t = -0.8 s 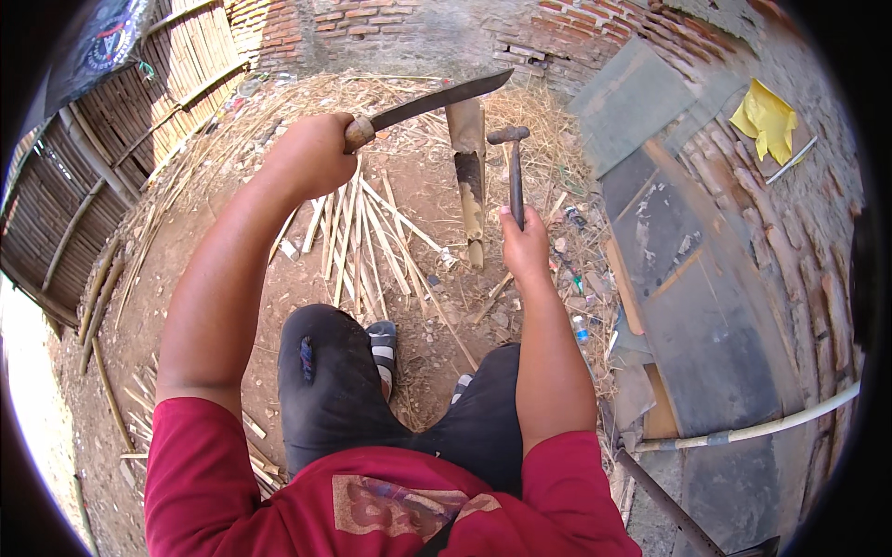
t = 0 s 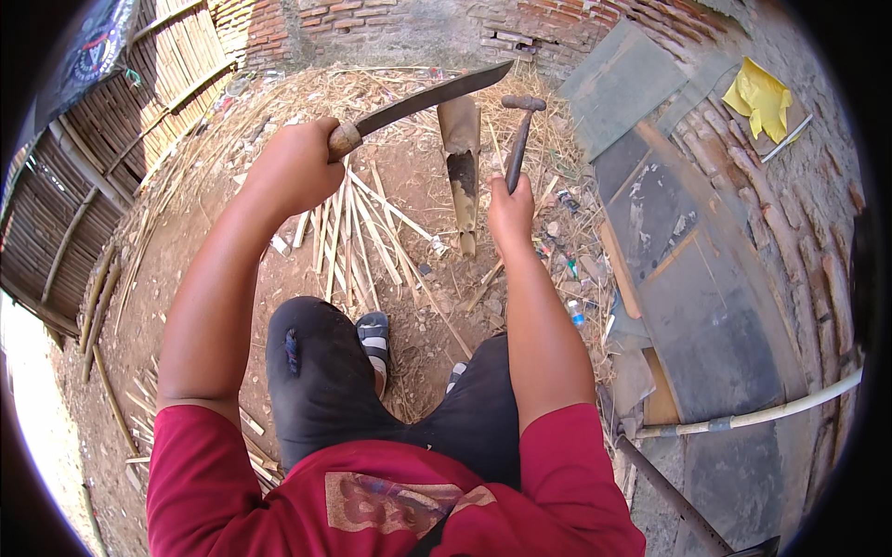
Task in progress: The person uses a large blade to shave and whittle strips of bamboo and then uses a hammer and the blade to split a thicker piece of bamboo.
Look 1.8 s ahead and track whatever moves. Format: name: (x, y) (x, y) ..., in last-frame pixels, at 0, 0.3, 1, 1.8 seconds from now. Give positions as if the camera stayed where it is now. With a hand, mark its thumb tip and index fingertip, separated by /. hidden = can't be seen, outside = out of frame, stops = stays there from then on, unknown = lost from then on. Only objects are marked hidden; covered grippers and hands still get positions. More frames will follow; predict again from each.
small hammer: (519, 142) (500, 139) (553, 95) (536, 53)
left hand: (328, 163)/(330, 148) (328, 164)/(331, 148) (344, 153)/(345, 139) (341, 157)/(338, 145)
right hand: (493, 173)/(495, 183) (480, 171)/(477, 171) (548, 141)/(543, 157) (557, 85)/(574, 115)

